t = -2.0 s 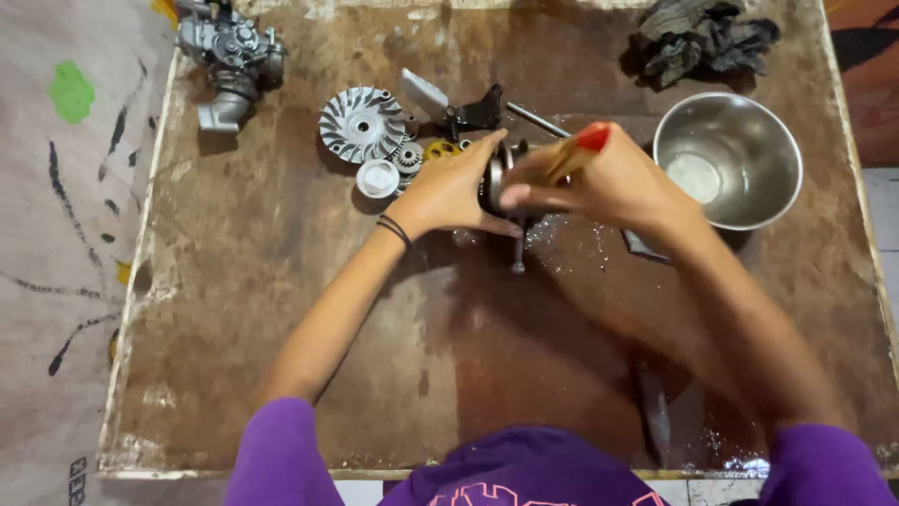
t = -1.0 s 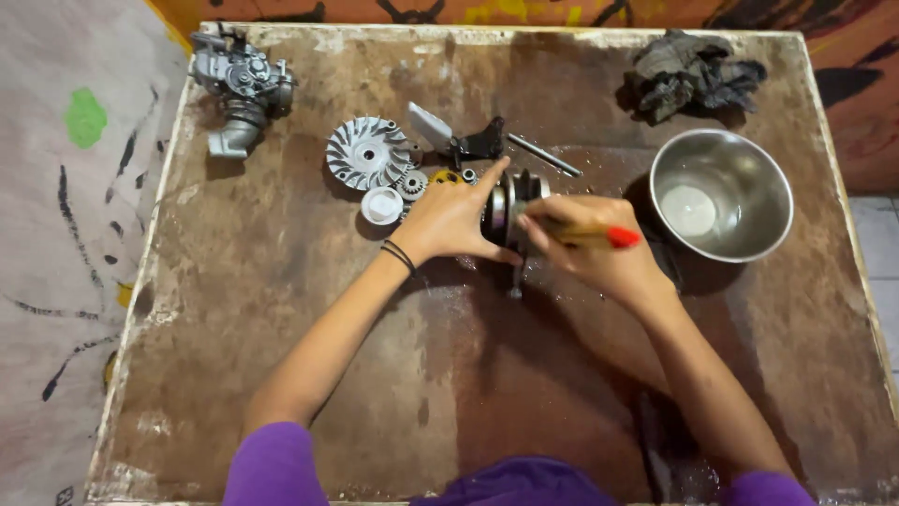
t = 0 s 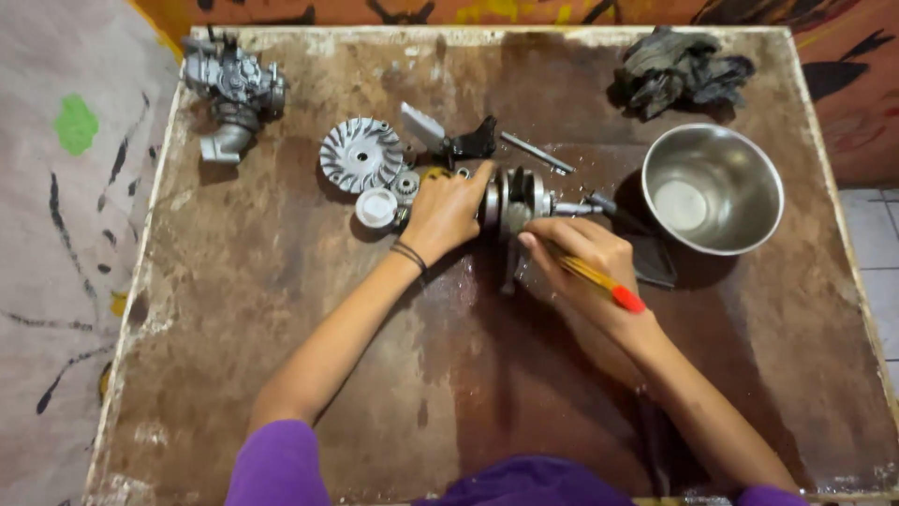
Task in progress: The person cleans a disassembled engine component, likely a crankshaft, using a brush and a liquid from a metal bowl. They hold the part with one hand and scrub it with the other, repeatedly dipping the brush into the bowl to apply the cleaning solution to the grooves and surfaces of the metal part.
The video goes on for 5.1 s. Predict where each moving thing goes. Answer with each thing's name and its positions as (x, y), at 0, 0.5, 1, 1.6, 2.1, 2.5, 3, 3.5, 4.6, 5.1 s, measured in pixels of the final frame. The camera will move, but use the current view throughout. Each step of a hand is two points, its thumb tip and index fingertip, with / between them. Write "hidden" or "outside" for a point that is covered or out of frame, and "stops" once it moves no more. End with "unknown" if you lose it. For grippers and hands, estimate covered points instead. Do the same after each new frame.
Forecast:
wooden paintbrush with red tip: (576, 266) (553, 293) (546, 300) (542, 294) (581, 287) (575, 283) (543, 313) (569, 285) (529, 322) (540, 313)
left hand: (469, 214)/(489, 161) (466, 212)/(478, 172) (465, 209)/(478, 172) (465, 210)/(478, 175) (467, 209)/(478, 173) (468, 212)/(480, 175) stops
right hand: (528, 236)/(532, 229) (514, 267)/(520, 259) (507, 292)/(505, 279) (510, 304)/(514, 277) (535, 251)/(531, 218) (542, 271)/(532, 228) (531, 311)/(509, 277) (532, 275)/(520, 240) (519, 313)/(500, 278) (525, 299)/(505, 263)

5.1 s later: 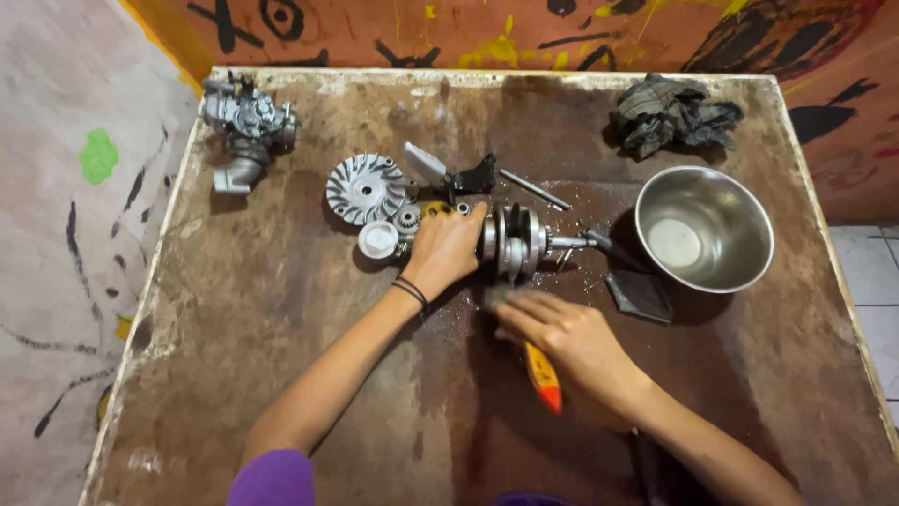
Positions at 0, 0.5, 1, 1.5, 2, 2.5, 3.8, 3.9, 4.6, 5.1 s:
wooden paintbrush with red tip: (534, 354) (534, 351) (528, 363) (530, 348) (544, 342) (550, 285) (565, 198) (573, 195) (541, 201) (556, 202)
right hand: (520, 340)/(500, 303) (509, 337)/(501, 304) (514, 369)/(503, 347) (515, 348)/(499, 323) (524, 327)/(510, 296) (516, 293)/(518, 265) (538, 215)/(530, 203) (549, 213)/(534, 195) (525, 210)/(520, 199) (544, 206)/(533, 212)

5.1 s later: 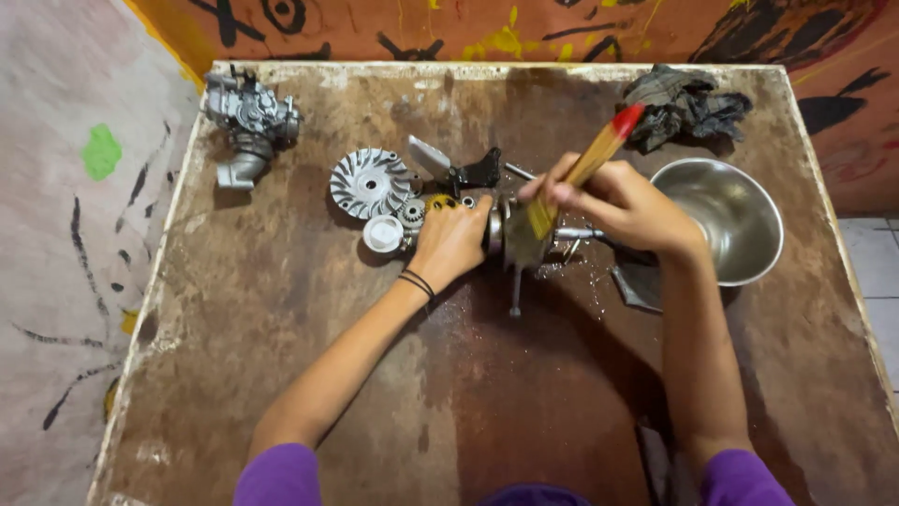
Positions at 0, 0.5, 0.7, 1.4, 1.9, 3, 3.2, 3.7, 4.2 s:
wooden paintbrush with red tip: (567, 187) (585, 156) (717, 128) hidden hidden (555, 156) (550, 149) (556, 164) (549, 179)
right hand: (555, 191)/(542, 197) (578, 156)/(566, 151) (674, 150)/(659, 141) unknown

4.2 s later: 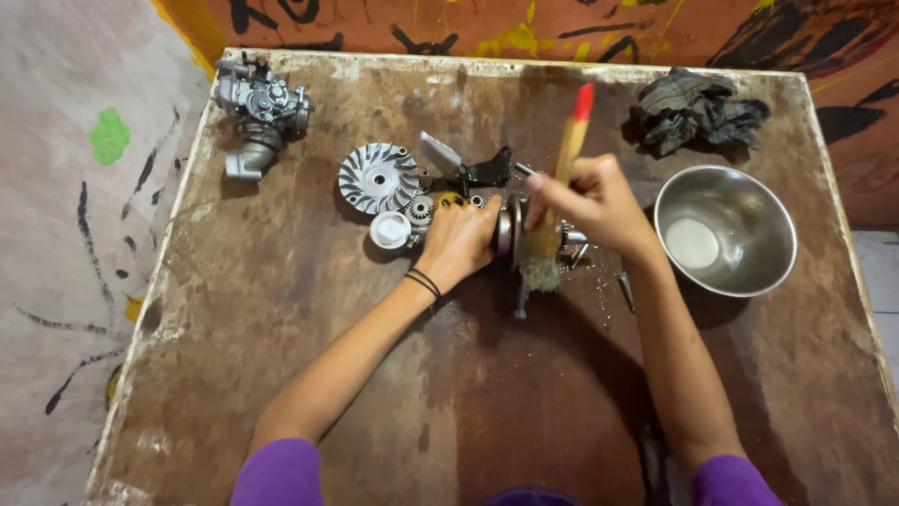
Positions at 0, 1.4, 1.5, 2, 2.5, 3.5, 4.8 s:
wooden paintbrush with red tip: (559, 187) (566, 181) (577, 163) (547, 195) (587, 175) (566, 168) (578, 177)
right hand: (535, 179)/(536, 202) (543, 168)/(551, 192) (554, 146)/(557, 170) (528, 159)/(537, 172) (571, 148)/(555, 183) (557, 178)/(559, 164) (565, 189)/(563, 168)

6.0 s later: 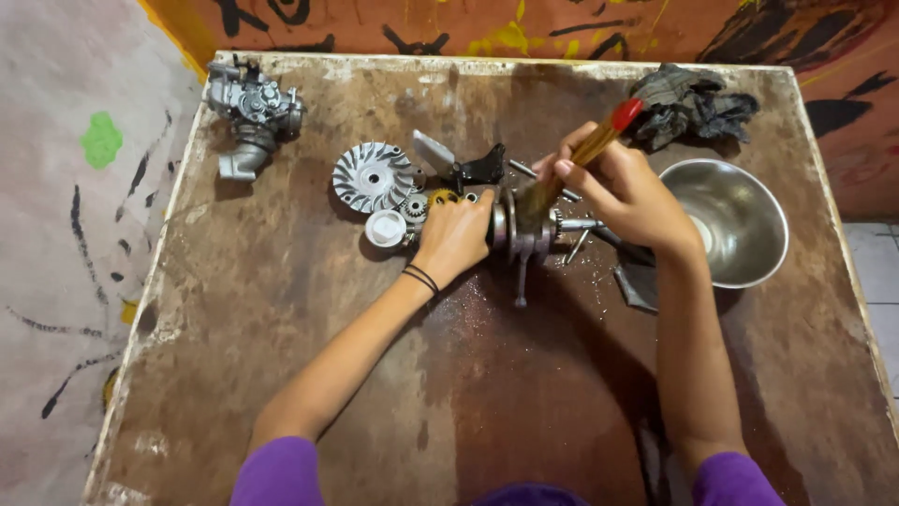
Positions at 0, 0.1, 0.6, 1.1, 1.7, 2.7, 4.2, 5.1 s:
wooden paintbrush with red tip: (573, 163) (577, 176) (563, 164) (562, 165) (567, 183) (588, 140) (577, 162) (579, 156)
left hand: (472, 232)/(483, 201) (473, 232)/(482, 203) (475, 233)/(484, 198) (473, 234)/(484, 199) (514, 283)/(511, 188) (523, 287)/(507, 189) (520, 271)/(506, 169) (517, 269)/(504, 181)
right hand: (563, 169)/(561, 163) (564, 176)/(562, 172) (554, 161)/(553, 160) (549, 164)/(551, 165) (554, 180)/(547, 182) (580, 132)/(579, 132) (575, 150)/(571, 149) (557, 165)/(571, 151)

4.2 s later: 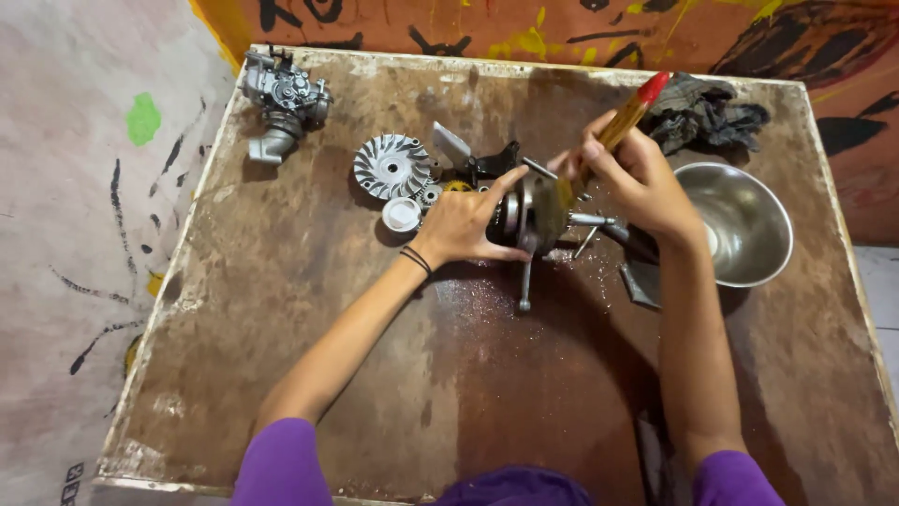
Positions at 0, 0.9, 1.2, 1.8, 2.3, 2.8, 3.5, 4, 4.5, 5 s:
wooden paintbrush with red tip: (590, 157) (592, 151) (581, 141) (572, 152) (569, 163) (577, 158) (581, 151) (563, 156) (574, 121) (560, 142)
left hand: (528, 264)/(520, 162) (525, 262)/(517, 175) (525, 266)/(513, 175) (522, 269)/(509, 174) (522, 271)/(510, 173) (521, 271)/(511, 173) (519, 273)/(512, 173) (498, 253)/(514, 172) (498, 244)/(496, 198) (516, 278)/(504, 195)
right hand: (588, 145)/(585, 144) (570, 159)/(584, 146) (574, 142)/(581, 128) (562, 146)/(564, 140) (558, 155)/(560, 148) (569, 157)/(573, 148) (570, 145)/(571, 141) (560, 141)/(558, 139) (566, 114)/(563, 111) (552, 131)/(551, 125)

